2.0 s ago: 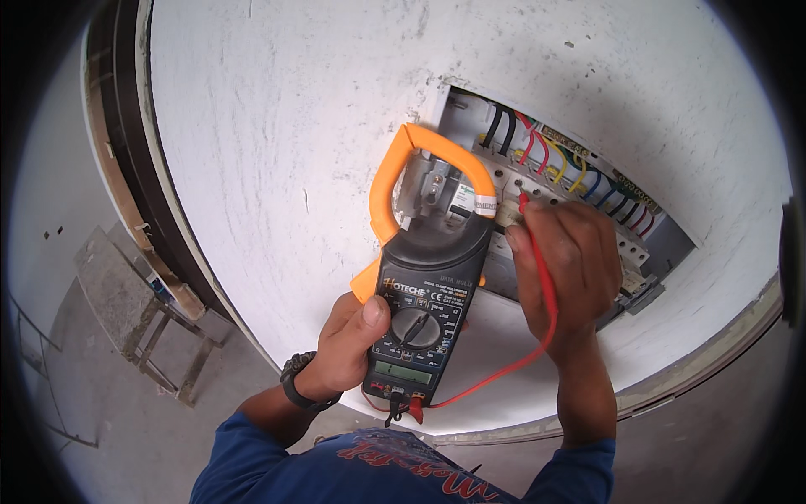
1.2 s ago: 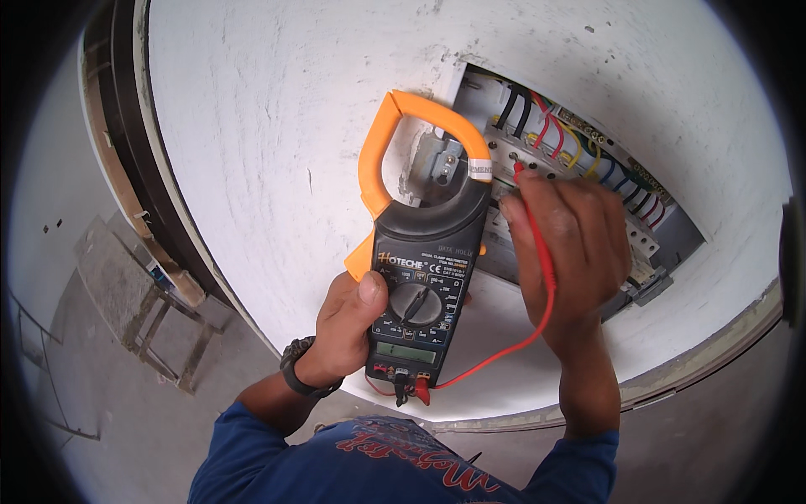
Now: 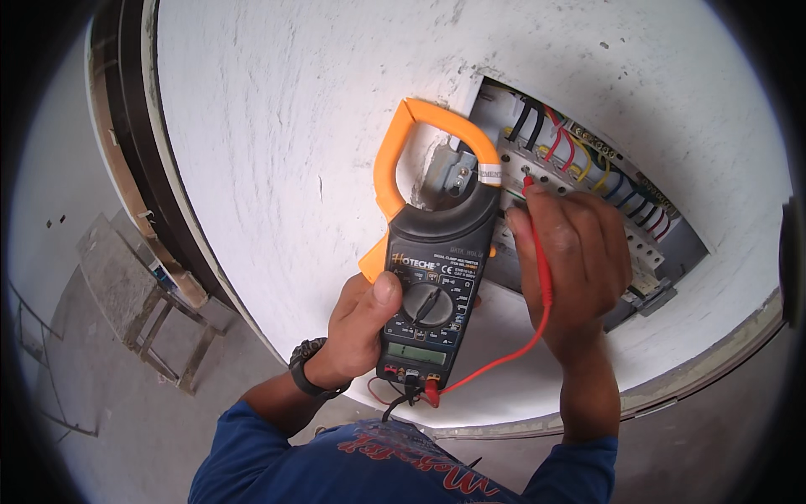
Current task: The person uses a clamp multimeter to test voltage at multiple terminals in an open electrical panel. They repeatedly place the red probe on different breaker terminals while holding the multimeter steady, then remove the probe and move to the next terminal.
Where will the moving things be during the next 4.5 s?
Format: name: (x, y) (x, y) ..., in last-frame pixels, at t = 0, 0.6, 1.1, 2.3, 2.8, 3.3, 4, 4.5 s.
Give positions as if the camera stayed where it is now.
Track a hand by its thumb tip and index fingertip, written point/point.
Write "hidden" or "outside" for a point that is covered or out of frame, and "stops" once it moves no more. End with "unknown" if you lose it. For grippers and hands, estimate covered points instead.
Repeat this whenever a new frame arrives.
orange and black clamp multimeter: (435, 252) (435, 251) hidden (437, 251) (433, 265) (416, 273) (414, 250) (421, 245)
red test probe with lead: (535, 223) (537, 223) (544, 218) (534, 224) (552, 253) (544, 252) (539, 242) (520, 229)
right hand: (503, 214)/(533, 190) (504, 217)/(534, 192) (507, 212)/(535, 188) (504, 219)/(533, 193) (517, 246)/(550, 223) (516, 250)/(542, 224) (515, 241)/(535, 213) (501, 225)/(517, 196)

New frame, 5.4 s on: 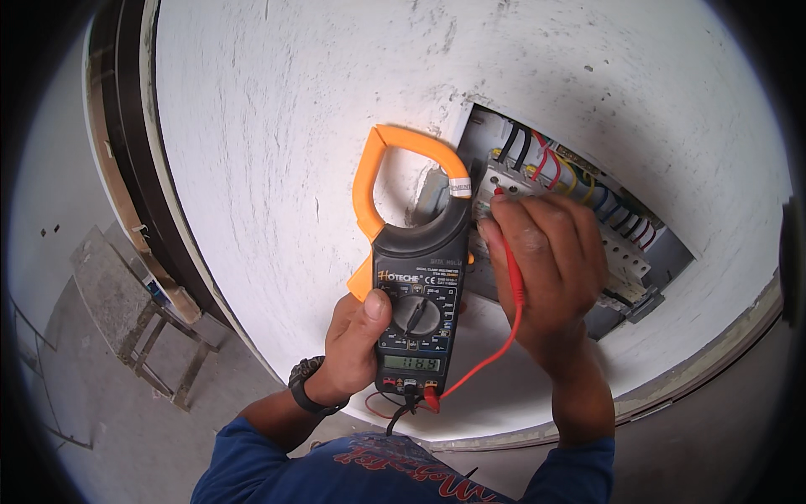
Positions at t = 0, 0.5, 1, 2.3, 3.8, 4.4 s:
orange and black clamp multimeter: (417, 265) (417, 265) (426, 286) (437, 275) (448, 288) (440, 291)
red test probe with lead: (505, 233) (503, 236) (533, 254) (523, 243) (546, 251) (542, 251)
left hand: (372, 292)/(429, 270) (371, 289)/(429, 271) (378, 315)/(437, 287) (397, 306)/(447, 280) (412, 322)/(459, 289) (401, 320)/(454, 289)
right hand: (482, 228)/(498, 200) (484, 231)/(499, 206) (511, 249)/(530, 227) (497, 237)/(517, 212) (524, 242)/(542, 222) (516, 246)/(539, 224)

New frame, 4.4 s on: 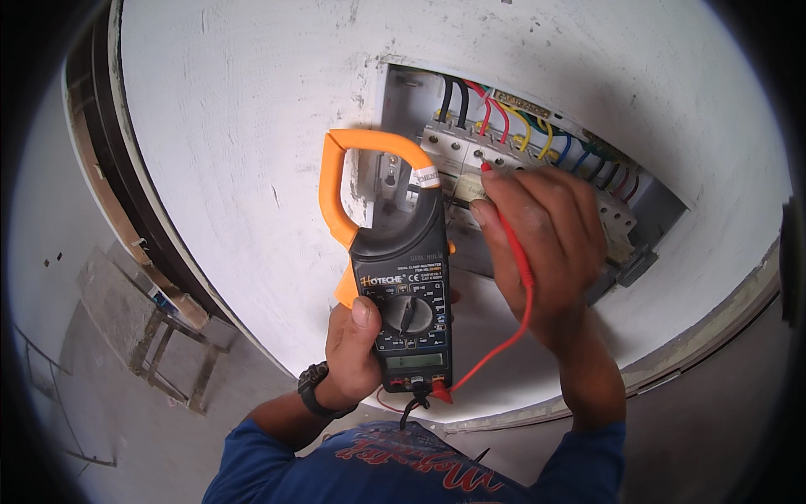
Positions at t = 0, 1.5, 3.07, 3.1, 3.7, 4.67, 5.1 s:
orange and black clamp multimeter: (399, 263) (408, 253) (429, 253) (429, 254) (428, 250) (440, 272) (447, 264)
red test probe with lead: (501, 210) (495, 211) (515, 216) (515, 217) (518, 217) (551, 236) (542, 234)
left hand: (352, 295)/(421, 261) (363, 284)/(430, 253) (390, 289)/(452, 258) (389, 289)/(452, 257) (386, 282)/(449, 256) (396, 305)/(458, 268) (409, 300)/(461, 265)
right hand: (474, 208)/(491, 180) (472, 206)/(486, 179) (492, 211)/(508, 184) (492, 211)/(508, 183) (490, 211)/(510, 181) (537, 229)/(549, 203) (518, 225)/(535, 201)

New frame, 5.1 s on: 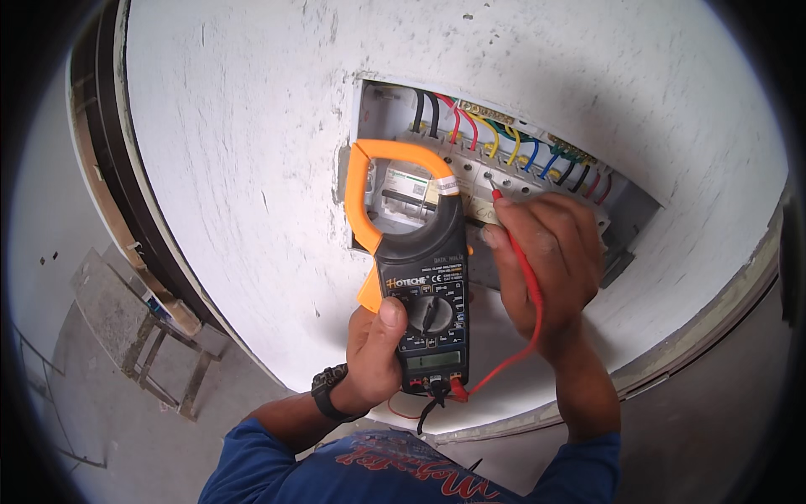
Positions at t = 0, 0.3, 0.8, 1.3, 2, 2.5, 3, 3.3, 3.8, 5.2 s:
orange and black clamp multimeter: (422, 266) (422, 262) (421, 257) (423, 256) (428, 277) (434, 266) (443, 264) stops
red test probe with lead: (513, 236) (510, 228) (509, 228) (507, 229) (540, 244) (531, 234) stops
left hand: (382, 297)/(438, 268) (385, 291)/(438, 267) (379, 287)/(441, 266) (380, 286)/(444, 266) (392, 310)/(447, 278) (399, 298)/(453, 271) (411, 294)/(467, 265) unknown
right hand: (490, 228)/(503, 203) (485, 222)/(500, 198) (485, 221)/(502, 196) (495, 217)/(502, 196) (517, 233)/(533, 215) (509, 224)/(522, 204) (503, 225)/(521, 204) stops

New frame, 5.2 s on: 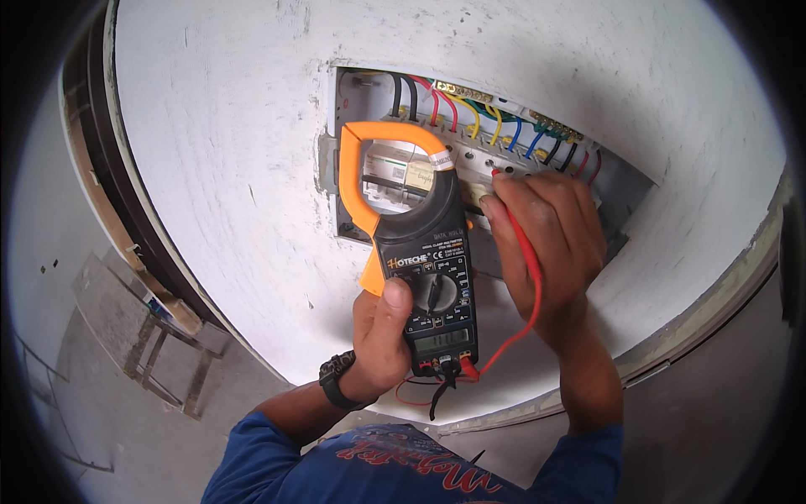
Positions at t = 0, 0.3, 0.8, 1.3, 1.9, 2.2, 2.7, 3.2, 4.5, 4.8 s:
orange and black clamp multimeter: (423, 244) (420, 244) (420, 245) (421, 246) (419, 246) (421, 247) (428, 246) (429, 246) (447, 261) (448, 256)
red test probe with lead: (513, 214) (509, 217) (512, 217) (517, 218) (524, 220) (518, 217) (516, 220) (516, 220) (546, 232) (537, 235)
left hand: (379, 274)/(442, 252) (388, 279)/(446, 252) (384, 275)/(442, 250) (388, 279)/(445, 251) (373, 277)/(436, 249) (379, 275)/(439, 248) (394, 281)/(449, 252) (388, 275)/(448, 256) (414, 295)/(459, 262) (417, 295)/(462, 255)
right hand: (486, 205)/(503, 183) (490, 204)/(502, 185) (497, 204)/(504, 182) (492, 203)/(510, 184) (493, 213)/(512, 189) (501, 211)/(508, 183) (489, 211)/(507, 185) (491, 207)/(508, 186) (523, 230)/(540, 204) (515, 235)/(531, 206)

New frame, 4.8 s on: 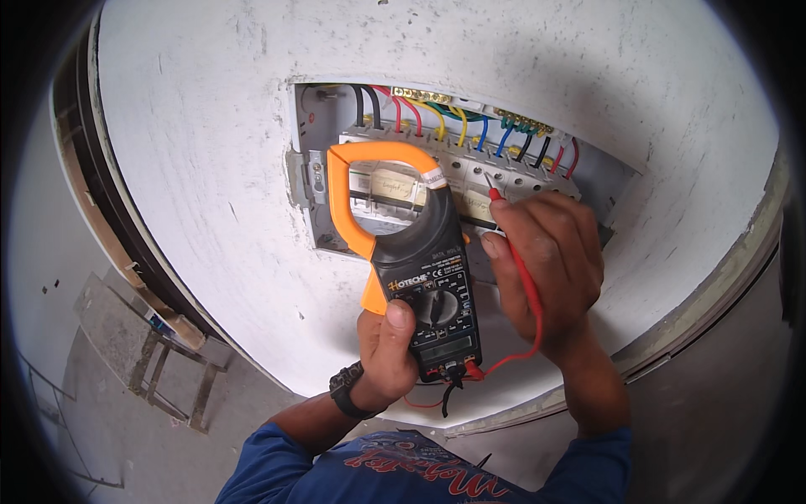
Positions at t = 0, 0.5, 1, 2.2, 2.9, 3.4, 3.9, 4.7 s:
orange and black clamp multimeter: (421, 262) (422, 262) (421, 262) (399, 264) (409, 259) (408, 262) (424, 280) (429, 270)
red test probe with lead: (510, 234) (513, 229) (503, 228) (495, 222) (491, 225) (492, 225) (511, 232) (502, 228)
left hand: (387, 304)/(439, 259) (383, 303)/(437, 262) (391, 301)/(440, 262) (356, 301)/(419, 261) (370, 297)/(431, 270) (368, 297)/(428, 264) (389, 322)/(438, 269) (396, 310)/(439, 265)
right hand: (488, 236)/(499, 205) (491, 231)/(501, 202) (479, 232)/(491, 206) (475, 220)/(480, 193) (467, 223)/(476, 195) (469, 226)/(477, 197) (498, 231)/(501, 206) (480, 228)/(489, 202)

